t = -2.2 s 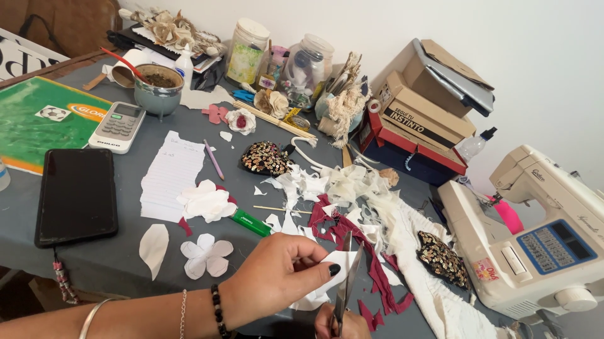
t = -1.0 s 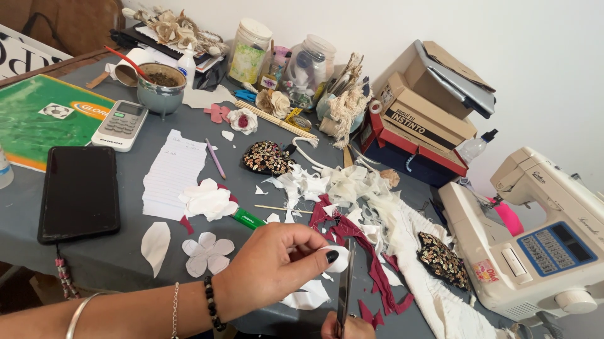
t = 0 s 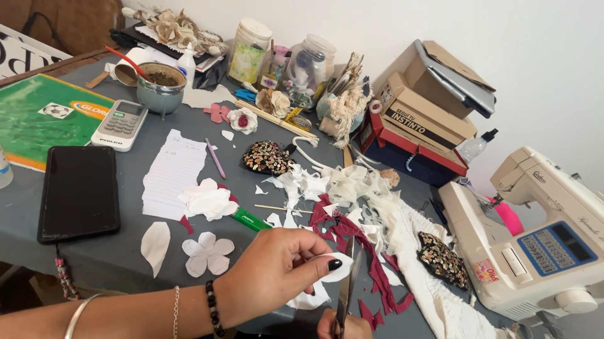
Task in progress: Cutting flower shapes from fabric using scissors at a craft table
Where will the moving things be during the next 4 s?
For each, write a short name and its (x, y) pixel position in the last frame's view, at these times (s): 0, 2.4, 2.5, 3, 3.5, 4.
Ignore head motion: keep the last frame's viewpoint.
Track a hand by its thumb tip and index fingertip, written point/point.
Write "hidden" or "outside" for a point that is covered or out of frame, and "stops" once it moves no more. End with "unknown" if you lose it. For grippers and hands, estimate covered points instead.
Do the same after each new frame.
metal scissors: (345, 290) hidden (395, 309) (395, 297) (395, 307) (365, 321)
small white fabric petal: (336, 266) (145, 248) stops
ragged white fabric piece: (308, 298) (308, 298) (308, 298) (307, 270) (327, 304) (311, 334)
left hand: (331, 261)/(327, 270) (206, 221)/(194, 213) (240, 257)/(238, 246) (291, 252)/(288, 253) (316, 290)/(345, 263) (298, 324)/(291, 312)

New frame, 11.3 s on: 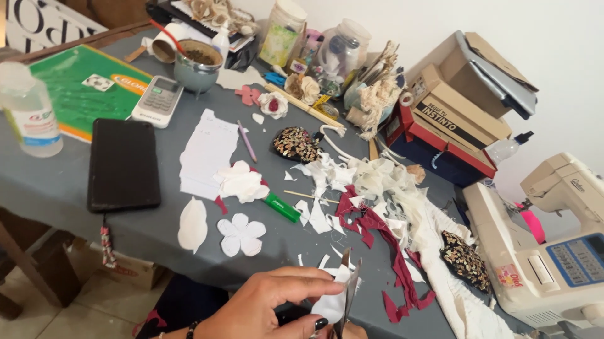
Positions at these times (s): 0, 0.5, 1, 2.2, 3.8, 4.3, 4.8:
metal scissors: hidden hidden (377, 292) (360, 319) (320, 332) (332, 333) (333, 321)
ragged white fabric piece: (330, 299) (346, 285) (344, 284) (275, 329) (387, 296) (383, 298) (376, 283)
left hand: (315, 314)/(342, 283) (335, 296)/(358, 268) (333, 296)/(355, 272) (255, 331)/(262, 317) (371, 310)/(398, 270) (361, 314)/(396, 269) (364, 304)/(384, 254)

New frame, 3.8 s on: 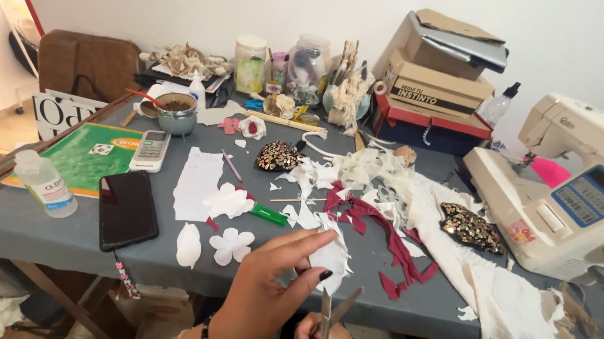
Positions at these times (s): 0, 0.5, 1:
metal scissors: (327, 318) (332, 314) (333, 303)
ragged white fabric piece: (329, 256) (328, 258) (320, 248)
left hand: (319, 271)/(333, 232) (314, 276)/(332, 232) (315, 268)/(321, 221)

